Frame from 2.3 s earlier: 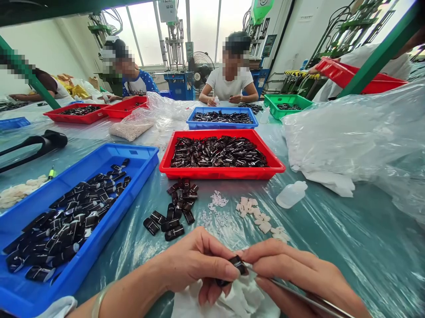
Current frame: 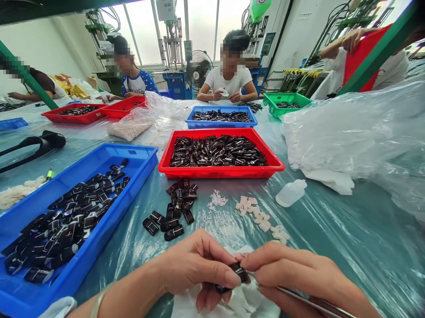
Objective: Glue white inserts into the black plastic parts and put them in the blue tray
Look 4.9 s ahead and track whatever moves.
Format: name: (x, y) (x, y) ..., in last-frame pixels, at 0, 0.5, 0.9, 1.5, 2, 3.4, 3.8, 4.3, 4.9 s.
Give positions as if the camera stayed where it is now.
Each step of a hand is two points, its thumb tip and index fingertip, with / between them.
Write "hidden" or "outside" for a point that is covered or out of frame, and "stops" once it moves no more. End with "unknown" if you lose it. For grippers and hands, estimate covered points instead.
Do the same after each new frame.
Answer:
black plastic shell: (236, 274) (235, 270) (234, 269) (233, 262) (236, 260) (247, 271) (248, 270) (251, 270) (253, 273)
metal tweezers: (305, 299) (314, 296) (335, 275) (324, 250) (297, 224) (274, 230) (281, 229) stops
white plastic insert: hidden hidden (245, 259) hidden hidden (251, 251) (253, 251) (256, 251) (257, 252)
left hand: (240, 279)/(235, 293) (239, 273)/(235, 290) (237, 273)/(241, 283) (240, 270)/(250, 271) (238, 286)/(250, 268) (266, 305)/(259, 273) (270, 304)/(262, 271) (270, 306)/(265, 273) (276, 315)/(270, 282)
right hand: (263, 284)/(251, 295) (263, 278)/(252, 290) (273, 266)/(268, 273) (266, 246)/(257, 251) (268, 216)/(264, 225) (262, 210)/(253, 236) (262, 215)/(259, 239) (264, 216)/(261, 243) (263, 217)/(261, 245)

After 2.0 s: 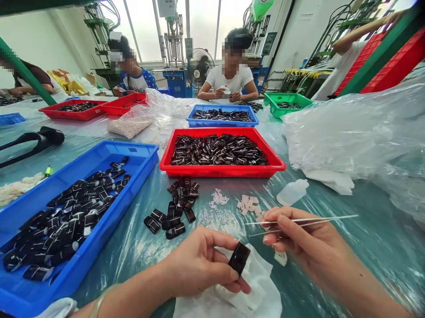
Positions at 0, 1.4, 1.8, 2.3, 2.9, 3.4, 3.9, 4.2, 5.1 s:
black plastic shell: (239, 259) (251, 270) (252, 268) (255, 269) (257, 272) (256, 271) (255, 272) (256, 271) (247, 258)
metal tweezers: (302, 223) (276, 228) (283, 228) (285, 228) (285, 228) (283, 229) (283, 229) (285, 228) (290, 239)
white plastic insert: hidden (254, 249) (257, 250) (260, 249) (261, 251) (259, 250) (259, 251) (260, 251) (245, 241)
left hand: (242, 284)/(253, 266) (270, 303)/(262, 271) (275, 302)/(265, 269) (275, 304)/(269, 271) (281, 313)/(274, 280) (278, 311)/(274, 285) (277, 312)/(273, 286) (279, 309)/(273, 279) (267, 290)/(266, 259)
right hand: (272, 215)/(268, 224) (266, 209)/(256, 234) (267, 214)/(263, 238) (268, 215)/(265, 241) (268, 216)/(265, 244) (265, 216)/(263, 244) (266, 216)/(263, 245) (267, 216)/(264, 244) (270, 215)/(291, 246)

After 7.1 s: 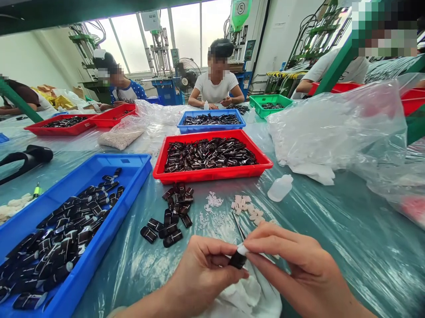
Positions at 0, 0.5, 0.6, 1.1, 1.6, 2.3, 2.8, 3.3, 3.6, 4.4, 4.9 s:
black plastic shell: (238, 260) (235, 256) (236, 256) (236, 258) (233, 252) (238, 259) (241, 264) (243, 267) (243, 268) (244, 270) (245, 273)
small translucent glue bottle: (280, 188) (280, 188) (280, 188) (280, 188) (280, 188) (268, 217) (264, 236) (263, 240) (263, 241) (264, 243) (266, 244)
left hand: (253, 276)/(258, 265) (249, 274)/(254, 266) (249, 273)/(257, 264) (249, 275)/(252, 274) (247, 273)/(248, 257) (249, 277)/(254, 268) (248, 287)/(258, 277) (249, 290)/(259, 282) (248, 289)/(258, 281) (250, 293)/(257, 285) (250, 296)/(258, 288)
right hand: (253, 251)/(245, 256) (248, 255)/(240, 253) (247, 259)/(242, 259) (245, 255)/(243, 260) (266, 189)/(278, 177) (264, 218)/(254, 200) (281, 223)/(248, 220) (272, 235)/(247, 225) (275, 233)/(249, 228) (273, 236)/(251, 230) (278, 239)/(253, 232)

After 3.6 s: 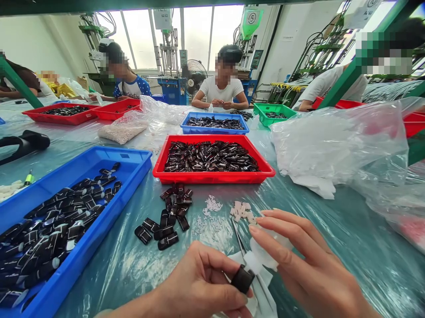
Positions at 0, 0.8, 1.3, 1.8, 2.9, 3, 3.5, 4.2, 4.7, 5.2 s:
small translucent glue bottle: (264, 252) (266, 254) (268, 256) (270, 258) (267, 257) stops
left hand: (248, 302)/(258, 294) (250, 307)/(257, 298) (250, 310)/(258, 301) (248, 309)/(259, 304) stops
right hand: (279, 245)/(252, 237) (277, 247)/(254, 239) (283, 251)/(256, 242) (289, 267)/(254, 247) (284, 261)/(253, 244) (282, 257)/(254, 243) (281, 250)/(254, 242) (284, 254)/(256, 244) (279, 252)/(254, 242) (281, 250)/(254, 242)

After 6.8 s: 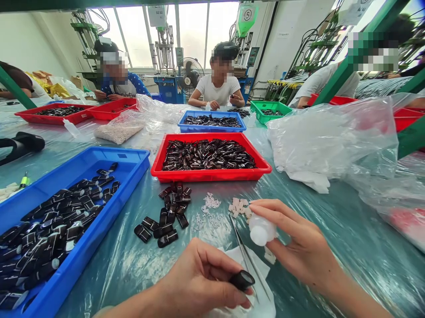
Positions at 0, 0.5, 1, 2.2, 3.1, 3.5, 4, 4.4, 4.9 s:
black plastic shell: (242, 280) (241, 288) (240, 281) (230, 251) (230, 261) stops
small translucent glue bottle: (263, 228) (266, 231) (266, 246) (278, 196) (274, 198) stops
small whitish end insert: hidden hidden hidden hidden hidden hidden (243, 236) (239, 251) (235, 252)
left hand: (251, 307)/(255, 290) (256, 311)/(261, 293) (248, 308)/(253, 302) (242, 272)/(242, 263) (244, 273)/(245, 262) (243, 274)/(247, 264) (243, 272)/(245, 271) (244, 273)/(245, 277) (240, 274)/(244, 283)
right hand: (266, 223)/(250, 210) (271, 224)/(254, 211) (274, 232)/(252, 233) (264, 196)/(268, 192) (253, 220)/(246, 227) (252, 218)/(246, 225) (244, 238)/(239, 231) (244, 253)/(238, 258) (242, 252)/(230, 265)

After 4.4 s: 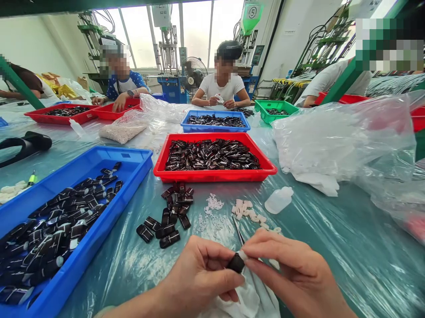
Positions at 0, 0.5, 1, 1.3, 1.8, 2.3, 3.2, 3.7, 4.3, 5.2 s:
black plastic shell: (236, 264) (233, 265) (232, 262) (231, 258) (222, 244) (229, 245) (238, 264) (237, 264) (235, 263) (233, 259)
left hand: (248, 278)/(249, 282) (243, 279)/(247, 288) (236, 275)/(241, 286) (237, 272)/(240, 278) (218, 221)/(234, 250) (234, 252)/(238, 263) (248, 277)/(253, 285) (242, 276)/(252, 286) (235, 273)/(247, 290) (236, 267)/(244, 285)
right hand: (248, 258)/(241, 263) (245, 257)/(233, 270) (239, 260)/(240, 276) (241, 258)/(235, 270) (230, 234)/(217, 235) (238, 229)/(226, 233) (246, 256)/(248, 250) (244, 258)/(238, 255) (243, 259)/(240, 252) (245, 251)/(239, 246)

